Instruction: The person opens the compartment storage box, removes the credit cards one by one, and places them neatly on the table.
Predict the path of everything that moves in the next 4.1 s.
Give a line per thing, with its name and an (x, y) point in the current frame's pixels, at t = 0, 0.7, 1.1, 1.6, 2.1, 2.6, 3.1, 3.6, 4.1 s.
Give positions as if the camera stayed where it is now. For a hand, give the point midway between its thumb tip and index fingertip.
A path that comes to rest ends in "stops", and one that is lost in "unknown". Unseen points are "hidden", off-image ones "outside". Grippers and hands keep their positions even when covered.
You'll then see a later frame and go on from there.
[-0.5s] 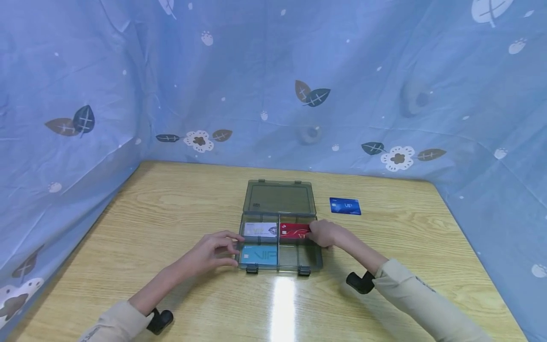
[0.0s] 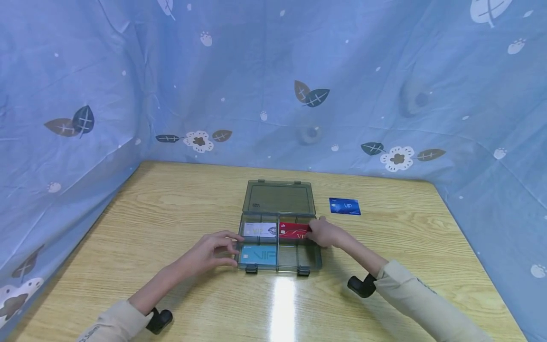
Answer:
red VIP card: (296, 231) (294, 228) (294, 227) (296, 227) (302, 226) (309, 226) (319, 224) (335, 222) (353, 220)
right hand: (311, 238) (302, 225) (302, 223) (305, 227) (314, 224) (322, 225) (331, 224) (349, 222) (366, 220)

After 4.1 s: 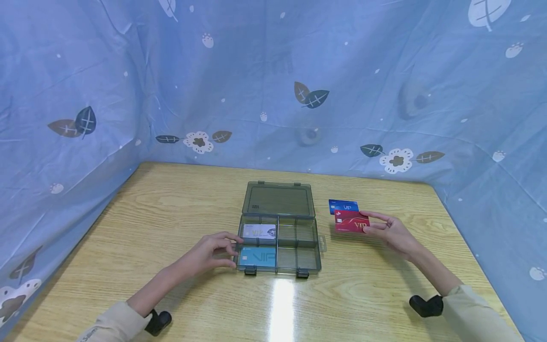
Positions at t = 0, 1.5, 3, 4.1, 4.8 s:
red VIP card: (352, 221) (387, 219) (387, 211) stops
right hand: (365, 221) (403, 218) (400, 210) (395, 211) (394, 211)

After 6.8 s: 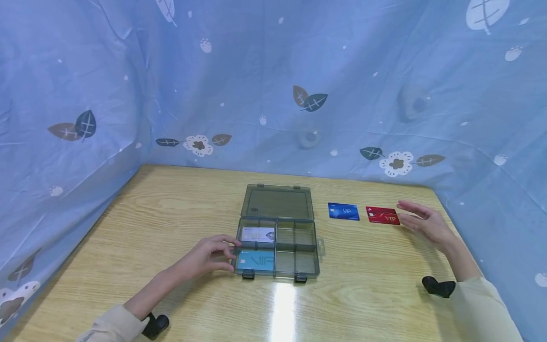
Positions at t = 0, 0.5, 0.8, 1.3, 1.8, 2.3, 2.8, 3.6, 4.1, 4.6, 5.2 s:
right hand: (403, 211) (388, 220) (378, 226) (355, 235) (322, 252) (290, 256) (274, 256) (270, 265) (269, 258) (274, 268) (271, 261)

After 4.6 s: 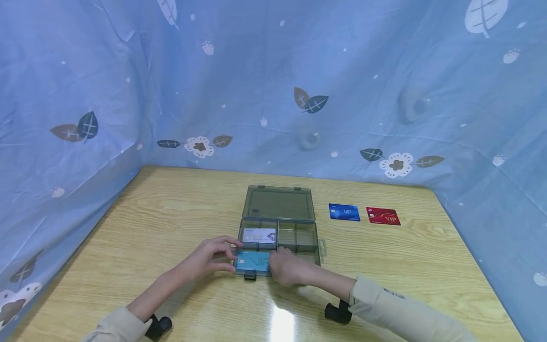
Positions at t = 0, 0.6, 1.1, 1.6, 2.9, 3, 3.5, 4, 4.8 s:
turquoise VIP card: (255, 261) (255, 261) (254, 261) (254, 262) (250, 258) (251, 257) (253, 256) (254, 257) (268, 255)
right hand: (276, 269) (273, 262) (275, 267) (274, 268) (262, 257) (261, 254) (259, 251) (260, 258) (274, 255)

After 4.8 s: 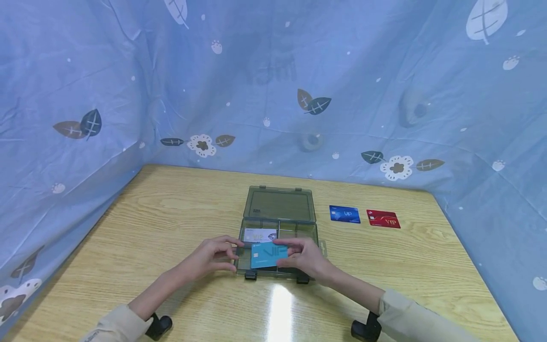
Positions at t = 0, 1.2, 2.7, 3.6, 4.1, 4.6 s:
turquoise VIP card: (269, 255) (299, 264) (355, 249) (361, 245) (358, 242) (352, 240)
right hand: (275, 254) (310, 264) (364, 250) (372, 246) (368, 242) (362, 240)

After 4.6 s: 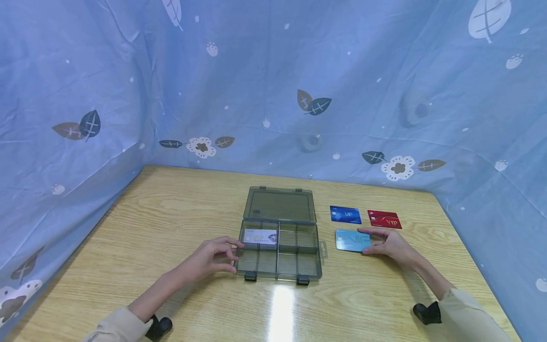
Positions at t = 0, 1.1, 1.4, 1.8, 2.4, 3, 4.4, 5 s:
right hand: (363, 241) (360, 243) (359, 243) (361, 244) (359, 243) (359, 243) (350, 235) (323, 235)

